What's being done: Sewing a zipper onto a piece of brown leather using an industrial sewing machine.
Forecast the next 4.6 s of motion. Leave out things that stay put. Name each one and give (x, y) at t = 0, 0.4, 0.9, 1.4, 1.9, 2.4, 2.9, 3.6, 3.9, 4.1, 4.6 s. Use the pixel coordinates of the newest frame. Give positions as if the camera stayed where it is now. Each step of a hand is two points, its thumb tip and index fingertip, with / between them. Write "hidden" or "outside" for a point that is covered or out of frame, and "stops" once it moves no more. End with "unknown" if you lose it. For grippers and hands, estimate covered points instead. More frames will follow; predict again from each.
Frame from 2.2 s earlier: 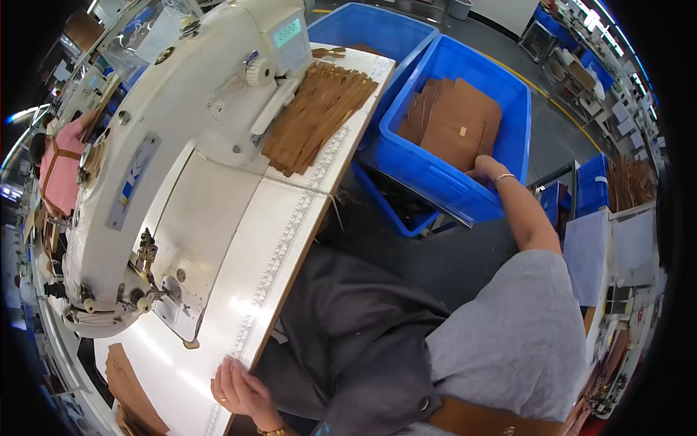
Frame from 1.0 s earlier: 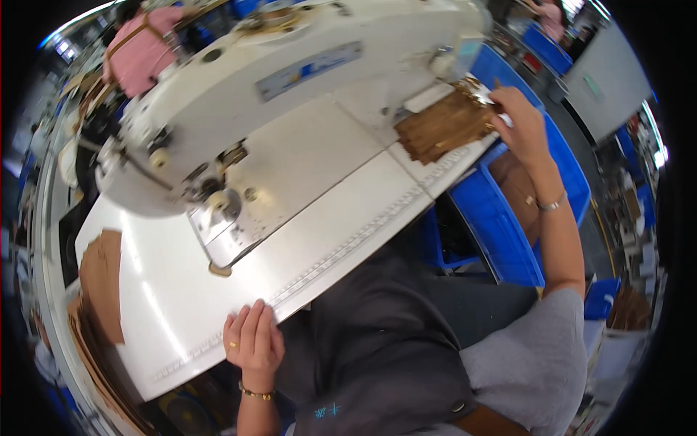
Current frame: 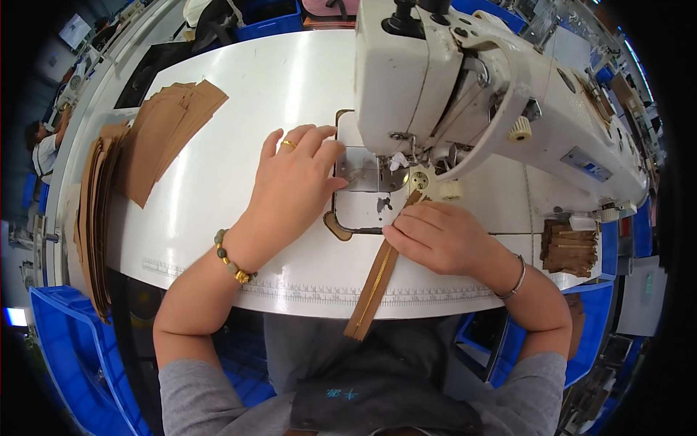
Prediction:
brown zipper with gold teeth: (382, 267) (392, 269) (391, 272) (391, 260) (392, 259) (393, 259) (393, 260) (427, 277) (428, 271) stops
small brown fabric lining piece: (158, 142) (158, 142) (158, 142) (158, 142) (161, 132) (164, 126) (201, 127) (383, 260) (389, 256) stops
left hand: (333, 179)/(341, 158) (348, 196)/(368, 166) (355, 193)/(370, 168) (246, 124)/(241, 118) (154, 152)/(151, 154) (153, 156)/(152, 153) (152, 129)/(169, 124) (336, 275)/(334, 267) (349, 228)/(346, 218) (350, 224)/(361, 202) (367, 229)/(380, 193)
right hand: (402, 240)/(397, 233) (403, 245)/(404, 241) (404, 249)/(407, 247) (406, 235)/(402, 227) (407, 235)/(402, 226) (407, 236)/(402, 227) (408, 235)/(402, 227) (421, 248)/(403, 232) (413, 220)/(400, 207) (411, 221)/(401, 208) (410, 216)/(395, 195)

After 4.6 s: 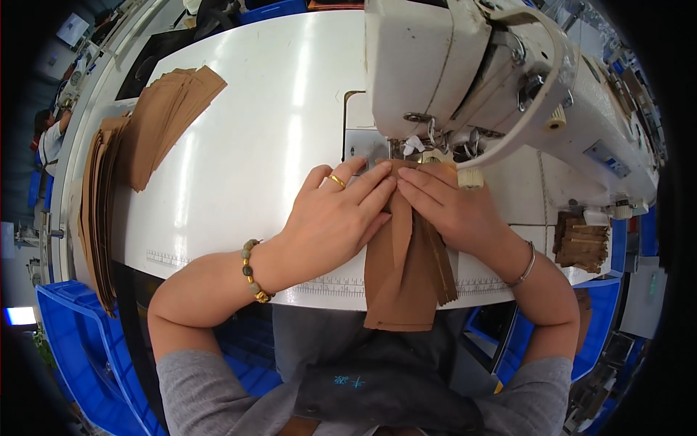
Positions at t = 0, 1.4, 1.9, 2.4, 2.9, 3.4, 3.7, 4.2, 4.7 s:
brown zipper with gold teeth: (437, 262) (416, 347) (434, 254) (410, 240) (407, 234) (405, 233) (406, 238) (404, 233) (410, 235)
small brown fabric lining piece: (401, 249) (419, 236) (418, 234) (415, 237) (416, 237) stops
left hand: (376, 216)/(391, 178) (378, 236)/(389, 204) (394, 237)/(393, 173) (385, 238)/(386, 167) (382, 241)/(387, 176) (379, 243)/(388, 177) (388, 251)/(391, 183) (385, 242)/(386, 174) (387, 243)/(392, 176)
right hand: (422, 203)/(407, 181) (415, 327)/(397, 302) (445, 251)/(443, 226) (410, 225)/(405, 207) (410, 207)/(402, 188) (411, 219)/(402, 188) (412, 225)/(405, 193) (410, 221)/(404, 187) (416, 219)/(409, 185)

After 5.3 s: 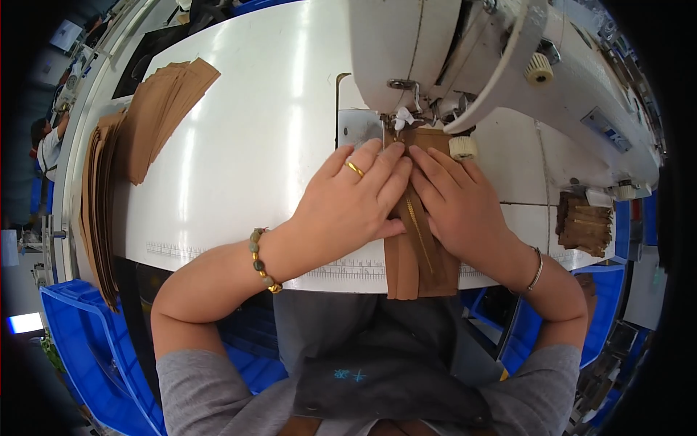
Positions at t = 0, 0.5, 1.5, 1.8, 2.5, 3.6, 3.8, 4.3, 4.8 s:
brown zipper with gold teeth: (412, 213) (399, 206) (397, 212) (396, 212) (404, 211) (397, 212) (399, 229) (402, 268) (400, 277)
small brown fabric lining piece: (421, 220) (428, 202) (426, 225) (423, 218) (427, 211) (421, 215) (435, 264) hidden hidden
large brown leather panel with slot: (93, 207) (93, 207) (93, 207) (93, 207) (91, 185) (244, 246) (339, 287) (362, 285) (361, 276)
left hand: (390, 219)/(396, 163) (376, 254)/(398, 223) (397, 288)/(399, 237) (381, 296)/(395, 272) (96, 214)/(93, 214) (251, 305)/(268, 241) (387, 340)/(414, 262) (388, 229)/(387, 173) (377, 198)/(387, 149)
right hand: (424, 202)/(418, 170) (408, 299)/(402, 288) (394, 218)/(388, 163) (396, 250)/(390, 169) (408, 253)/(400, 163) (396, 252)/(394, 164) (401, 230)/(397, 164) (397, 240)/(397, 166) (400, 251)/(398, 172)

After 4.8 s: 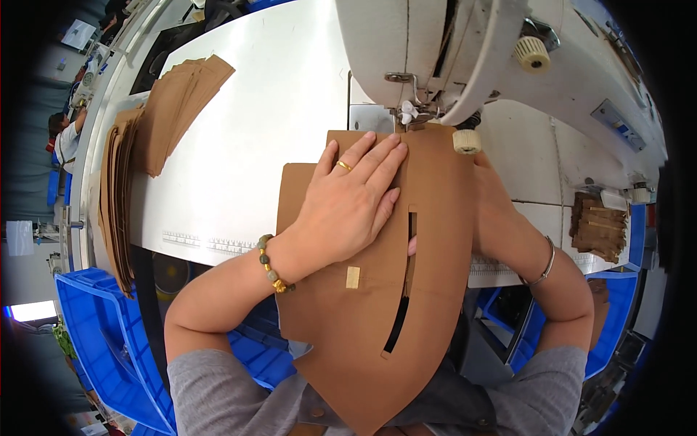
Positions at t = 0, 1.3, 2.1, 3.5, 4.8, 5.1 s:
brown zipper with gold teeth: (408, 272) (409, 209) stops
large brown leather panel with slot: (370, 270) (363, 211) (364, 209) (364, 208) (373, 209) (374, 210)
left hand: (388, 193)/(398, 144) (385, 185)/(395, 141) (385, 181)/(401, 143) (386, 174)/(399, 144) (393, 182)/(399, 139) (394, 181)/(398, 138)
right hand: (409, 246)/(410, 167) (425, 221)/(405, 165) (426, 223)/(408, 164) (450, 212)/(433, 178) (413, 204)/(418, 147) (412, 202)/(417, 147)

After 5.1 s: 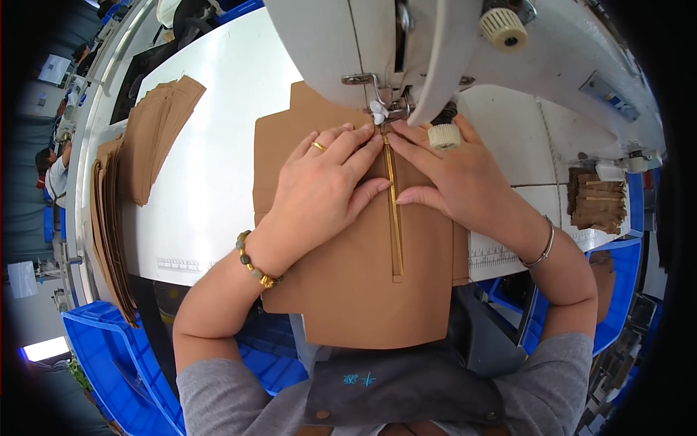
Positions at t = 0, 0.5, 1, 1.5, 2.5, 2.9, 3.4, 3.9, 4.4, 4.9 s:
brown zipper with gold teeth: (394, 207) (395, 206) (396, 202) (395, 204) (394, 205) (395, 206) (395, 193) (394, 189) stops
small brown fabric lining piece: (461, 245) (460, 243) (458, 209) (459, 214) (461, 247) (461, 250) (462, 240) (461, 238) stops
large brown leather panel with slot: (356, 218) (356, 215) (356, 210) (356, 212) (355, 217) (356, 217) (356, 206) (354, 201) stops
left hand: (378, 182)/(376, 136) (379, 180)/(377, 137) (380, 178)/(377, 135) (381, 182)/(376, 139) (378, 190)/(375, 153) (385, 202)/(376, 152) (385, 189)/(376, 142) (382, 182)/(375, 137) (382, 180)/(374, 134) (383, 232)/(364, 164)
right hand: (399, 200)/(398, 143) (399, 201)/(398, 142) (458, 91)/(455, 86) (432, 140)/(431, 120) (399, 206)/(394, 153) (398, 214)/(395, 154) (397, 205)/(394, 146) (395, 200)/(395, 143) (392, 197)/(394, 142) (410, 166)/(414, 144)

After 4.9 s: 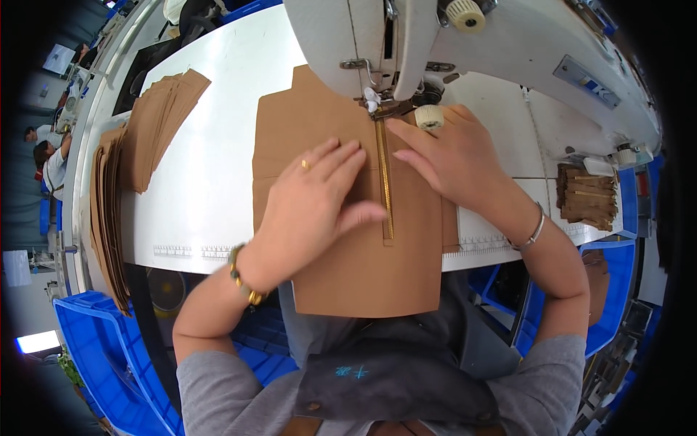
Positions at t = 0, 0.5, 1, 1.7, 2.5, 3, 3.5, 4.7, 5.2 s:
small brown fabric lining piece: (450, 223) (446, 185) (446, 184) (452, 186) (451, 188) (450, 189) (451, 188) (443, 142) (436, 116)
large brown leather panel with slot: (348, 187) (343, 174) (342, 177) (345, 182) (351, 185) (351, 184) (350, 185) (349, 184) (349, 172)
left hand: (376, 220)/(359, 155) (341, 254)/(355, 226) (341, 249)/(354, 227) (354, 277)/(377, 237) (372, 286)/(388, 247) (371, 286)/(389, 246) (374, 287)/(389, 247) (379, 253)/(378, 174) (377, 214)/(373, 136)
right hand: (403, 158)/(406, 137) (433, 250)/(436, 239) (411, 263)/(406, 248) (414, 276)/(405, 253) (414, 282)/(402, 259) unknown

